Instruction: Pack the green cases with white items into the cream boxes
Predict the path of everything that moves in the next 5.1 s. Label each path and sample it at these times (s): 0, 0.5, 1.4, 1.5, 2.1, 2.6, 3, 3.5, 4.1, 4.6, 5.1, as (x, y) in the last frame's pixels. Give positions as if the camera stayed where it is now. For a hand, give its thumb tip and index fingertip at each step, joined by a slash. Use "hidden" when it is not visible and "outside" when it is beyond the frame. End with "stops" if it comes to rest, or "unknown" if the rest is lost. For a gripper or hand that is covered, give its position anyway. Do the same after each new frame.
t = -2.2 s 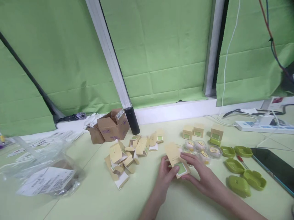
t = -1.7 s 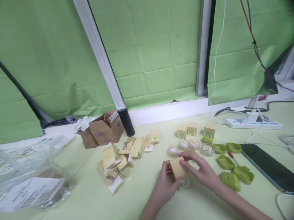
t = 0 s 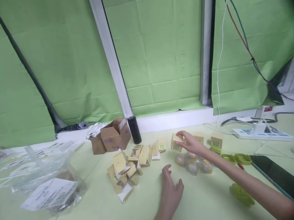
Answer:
cream box with green label: (159, 147) (157, 149) (178, 181) (176, 180) (167, 175) (163, 176) stops
green case lid: (242, 194) (242, 194) (242, 194) (242, 194) (242, 194) (241, 190) (210, 178) (206, 172) (201, 165) (202, 167) (204, 175)
clear plastic case base: (193, 167) (193, 168) (192, 169) (195, 175) (202, 175) (203, 180) (203, 182) (203, 185) stops
left hand: (178, 181)/(171, 168) (175, 178)/(171, 168) (176, 171)/(173, 165) unknown
right hand: (177, 143)/(177, 136) (160, 145)/(161, 142) (196, 173)/(191, 169) (198, 178)/(194, 176) (211, 155)/(205, 155) (233, 175)/(234, 178) (218, 186)/(206, 170) (205, 160)/(201, 159) (203, 165)/(204, 168) (204, 166)/(203, 171) (206, 172)/(206, 175)

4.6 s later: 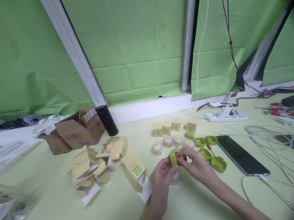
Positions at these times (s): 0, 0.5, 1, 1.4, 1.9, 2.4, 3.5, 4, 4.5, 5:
green case lid: (174, 158) (175, 166) (176, 171) (158, 160) (159, 162) (160, 162) (160, 162) (160, 163) (159, 162) (164, 166)
small yellow loop strap: hidden hidden (167, 167) hidden hidden hidden hidden hidden hidden (159, 158)
left hand: (177, 164)/(176, 156) (177, 167)/(175, 167) (172, 167)/(169, 168) (153, 152)/(155, 153) (154, 155)/(159, 155) (156, 155)/(161, 156) (157, 157)/(160, 158) (157, 157)/(160, 159) (156, 157)/(159, 158) (160, 156)/(160, 160)
right hand: (176, 157)/(175, 162) (177, 164)/(177, 167) (177, 184)/(167, 162) (225, 148)/(240, 138) (229, 151)/(235, 142) unknown

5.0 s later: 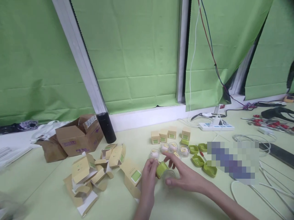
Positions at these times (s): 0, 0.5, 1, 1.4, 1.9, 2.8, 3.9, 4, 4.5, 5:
green case lid: (162, 170) (172, 162) (172, 161) (177, 164) (181, 156) (172, 164) (172, 180) (173, 180) (172, 176) (173, 180)
clear plastic case base: (170, 179) (170, 180) (170, 172) (168, 168) (165, 183) (162, 184) hidden hidden hidden hidden
white egg-shaped item: (170, 177) (171, 179) (169, 171) (178, 176) (177, 168) (159, 167) (164, 174) (165, 176) (162, 171) (165, 176)
small yellow loop strap: (158, 162) (174, 156) hidden hidden hidden (175, 158) (178, 182) (179, 184) (178, 176) (180, 182)
left hand: (159, 160)/(158, 165) (176, 192)/(168, 170) (176, 178)/(171, 165) (171, 176)/(167, 159) (173, 196)/(162, 172) (160, 166)/(158, 169) (169, 179)/(164, 171) (169, 182)/(165, 172) (166, 174)/(160, 168) (170, 182)/(165, 173)
right hand: (167, 185)/(162, 157) (172, 161)/(171, 156) (173, 155)/(167, 160) (176, 155)/(170, 155) (186, 149)/(178, 150) (174, 162)/(169, 157) (170, 194)/(162, 169) (171, 192)/(162, 169) (170, 186)/(164, 164) (171, 188)/(165, 171)

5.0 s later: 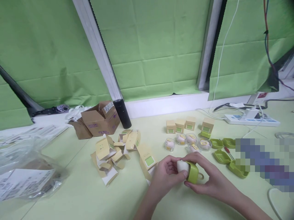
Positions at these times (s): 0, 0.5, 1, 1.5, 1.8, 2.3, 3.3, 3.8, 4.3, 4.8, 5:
cream box with green label: (147, 161) (147, 161) (147, 161) (147, 161) (147, 161) (147, 161) (147, 161) (147, 161) (164, 170) (187, 184) (181, 172)
green case lid: (192, 173) (192, 180) (182, 167) (184, 170) (183, 169) (197, 155) (187, 174) (187, 177) (185, 180) hidden hidden
clear plastic case base: hidden hidden hidden hidden hidden (179, 177) (184, 182) (184, 184) (184, 188) hidden hidden
white egg-shaped item: (183, 167) (183, 172) (180, 173) (184, 176) (182, 174) (190, 156) hidden hidden hidden hidden hidden
small yellow loop strap: (201, 176) hidden hidden hidden hidden (206, 156) (187, 169) (187, 172) hidden hidden hidden
left hand: (189, 174)/(182, 164) (186, 168)/(191, 166) (193, 177)/(187, 166) (197, 187)/(194, 170) (196, 181)/(193, 169) (189, 189)/(180, 162) (192, 189)/(177, 158) (194, 194)/(176, 156) unknown
right hand: (190, 180)/(183, 162) (184, 188)/(185, 173) (193, 179)/(187, 175) (198, 183)/(189, 179) (195, 182)/(190, 179) (195, 164)/(192, 148) (195, 183)/(179, 168) (195, 186)/(180, 173) (189, 191)/(177, 175) (190, 157)/(185, 159) (191, 155)/(184, 162)

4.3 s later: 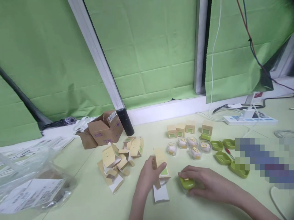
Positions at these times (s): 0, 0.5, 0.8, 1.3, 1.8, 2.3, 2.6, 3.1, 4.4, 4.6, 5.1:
cream box with green label: (168, 174) (189, 185) (184, 174) (173, 168) (176, 168) (182, 170) (186, 169) (185, 171) (163, 134) stops
cream box with green label: (136, 147) (136, 147) (136, 147) (136, 147) (136, 147) (136, 147) (136, 147) (136, 147) (159, 170) (160, 169) (154, 170)
clear plastic case base: (171, 149) (171, 149) (171, 149) (171, 149) (171, 149) (171, 149) (171, 149) (171, 149) (171, 150) (171, 150) (185, 157)
pinkish-white egg-shaped item: (172, 149) (172, 149) (172, 149) (172, 149) (172, 149) (172, 149) (172, 149) (172, 149) (172, 149) (172, 149) (188, 160)
right hand: (193, 192)/(180, 178) (190, 159)/(186, 161) (191, 158)/(186, 165) (188, 189)/(178, 187) (187, 185)/(179, 184) (187, 182)/(184, 153) (187, 165)/(183, 157) (186, 165)/(181, 162) (167, 162)/(163, 160) (171, 154)/(167, 147) (187, 152)/(179, 160)

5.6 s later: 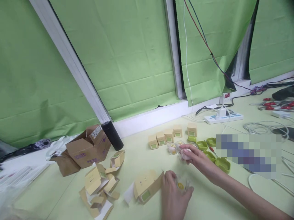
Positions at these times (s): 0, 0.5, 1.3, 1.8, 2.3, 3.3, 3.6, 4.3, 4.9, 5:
green case lid: (223, 164) (223, 164) (222, 165) (165, 165) (169, 163) (178, 167) (180, 173) (184, 179) (181, 168) (182, 171)
pinkish-white egg-shaped item: (186, 154) (174, 170) (175, 196) (167, 186) (168, 185) (172, 187) (168, 184) (168, 176) (169, 168) (171, 170)
small yellow loop strap: (181, 185) (185, 168) hidden hidden hidden hidden hidden hidden hidden hidden
left hand: (189, 190)/(178, 178) (178, 174)/(173, 164) (175, 173)/(182, 181) (163, 165)/(172, 172) (169, 167)/(172, 169) (181, 175)/(179, 170) (177, 173)/(178, 176) (176, 176)/(174, 178) (171, 170)/(167, 161) (171, 170)/(169, 162)
right hand: (184, 150)/(180, 151) (181, 161)/(179, 164) (225, 171)/(225, 163) (184, 151)/(175, 152) (182, 153)/(179, 156) (180, 168)/(180, 174) (179, 170)/(182, 177) (182, 192)/(177, 171) (181, 177)/(173, 162) (182, 177)/(174, 163)

